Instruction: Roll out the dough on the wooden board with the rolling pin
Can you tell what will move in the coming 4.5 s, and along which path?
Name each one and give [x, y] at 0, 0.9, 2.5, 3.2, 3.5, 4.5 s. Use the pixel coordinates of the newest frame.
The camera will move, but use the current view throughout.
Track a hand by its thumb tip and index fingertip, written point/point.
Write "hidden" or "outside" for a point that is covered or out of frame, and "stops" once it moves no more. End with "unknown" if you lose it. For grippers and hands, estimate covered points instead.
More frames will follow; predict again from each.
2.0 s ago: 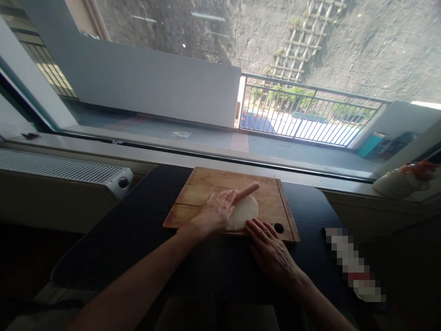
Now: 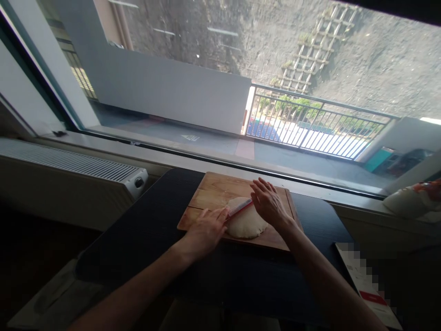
wooden rolling pin with red and white label: [235, 211] [227, 208] [234, 195] [234, 193] [231, 204] [231, 191]
left hand: [226, 225]/[232, 209] [214, 214]/[214, 198] [229, 184]/[225, 179] [230, 184]/[227, 183] [223, 212]/[222, 197] [226, 184]/[224, 183]
right hand: [254, 195]/[249, 188] [238, 212]/[242, 196] [241, 183]/[245, 180] [242, 186]/[244, 182] [240, 210]/[243, 197] [243, 181]/[243, 182]

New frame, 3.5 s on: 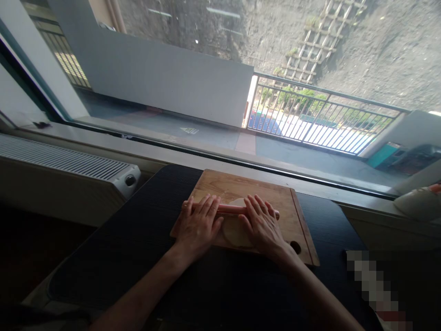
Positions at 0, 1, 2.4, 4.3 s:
wooden rolling pin with red and white label: [231, 210] [231, 193] [238, 190] [260, 199]
left hand: [221, 219]/[221, 201] [226, 186]/[224, 184] [234, 185]/[233, 184] [257, 193]/[257, 186]
right hand: [241, 217]/[244, 201] [244, 182]/[244, 182] [256, 189]/[257, 184] [278, 213]/[276, 207]

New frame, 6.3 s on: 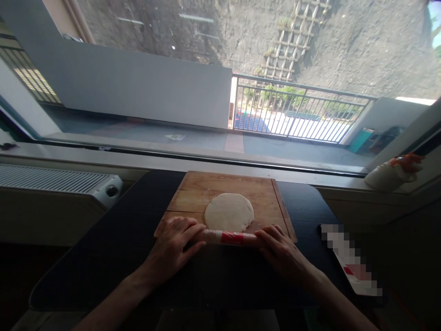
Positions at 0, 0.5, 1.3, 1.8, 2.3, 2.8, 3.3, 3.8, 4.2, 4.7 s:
wooden rolling pin with red and white label: [225, 237] [223, 234] [220, 236] [218, 229] [203, 221] [200, 224] [209, 220] [203, 218] [202, 215] [205, 212]
left hand: [203, 241]/[207, 227] [202, 240]/[206, 227] [199, 240]/[204, 227] [200, 232]/[204, 221] [195, 204]/[200, 199] [198, 200]/[204, 198] [201, 196]/[208, 193] [207, 192]/[215, 189] [210, 190]/[216, 188] [215, 187]/[221, 187]
right hand: [264, 247]/[255, 237] [262, 248]/[253, 236] [259, 247]/[250, 237] [254, 243]/[246, 233] [221, 252]/[214, 232] [216, 259]/[210, 233] [213, 257]/[211, 228] [198, 264]/[201, 226] [194, 260]/[193, 230] [195, 250]/[196, 225]

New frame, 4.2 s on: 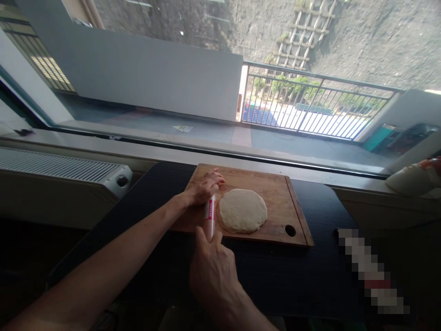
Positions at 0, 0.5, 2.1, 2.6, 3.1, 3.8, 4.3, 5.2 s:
wooden rolling pin with red and white label: [210, 211] [214, 208] [299, 283] [321, 277] [344, 271] [302, 234] [302, 226] [290, 212]
left hand: [218, 185]/[225, 183] [224, 182]/[229, 182] [223, 219]/[222, 201] [242, 219]/[237, 195] stops
right hand: [203, 259]/[202, 227] [204, 249]/[205, 221] outside/[344, 311] unknown

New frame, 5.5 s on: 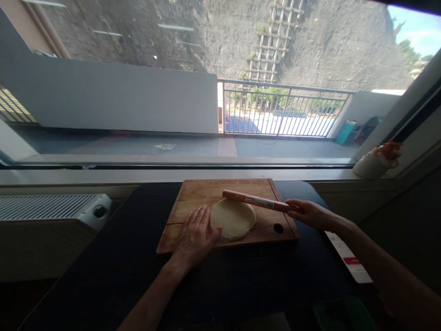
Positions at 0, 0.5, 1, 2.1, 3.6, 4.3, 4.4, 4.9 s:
wooden rolling pin with red and white label: [266, 203] [238, 195] [207, 194] [195, 214] [197, 231] [187, 231] [193, 231] [204, 238]
left hand: [219, 229]/[211, 210] [215, 227]/[212, 214] [203, 202]/[207, 192] [203, 223]/[194, 214] [203, 227]/[202, 216] [197, 240]/[202, 227] [199, 240]/[204, 227] [224, 246]/[223, 227]
right hand: [288, 214]/[281, 208] [255, 187]/[259, 194] [255, 188]/[254, 187] [264, 191]/[261, 190] [266, 191]/[263, 192] [266, 191]/[263, 193] [266, 191]/[263, 192] [241, 227]/[234, 215]

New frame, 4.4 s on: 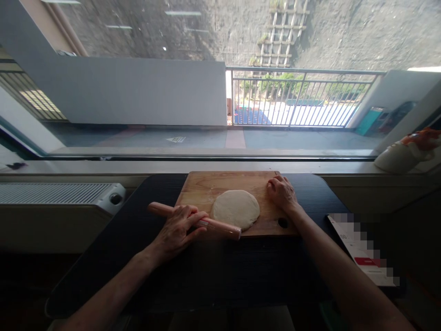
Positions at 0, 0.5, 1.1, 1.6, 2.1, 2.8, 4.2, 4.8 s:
wooden rolling pin with red and white label: [194, 221] [205, 228] [205, 223] [217, 207] [222, 202] [219, 202] [214, 211] [219, 215]
left hand: [200, 230]/[206, 218] [224, 237]/[224, 218] [214, 230]/[216, 213] [223, 204]/[222, 195] [224, 201]/[223, 191] [209, 209]/[214, 197] [189, 232]/[196, 214] [197, 246]/[205, 221]
right hand: [271, 184]/[268, 185] [242, 220]/[236, 207] [232, 219]/[231, 204] [243, 202]/[250, 192] [248, 204]/[254, 193] [254, 188]/[252, 188] [237, 172]/[234, 173] [230, 173]/[230, 170]

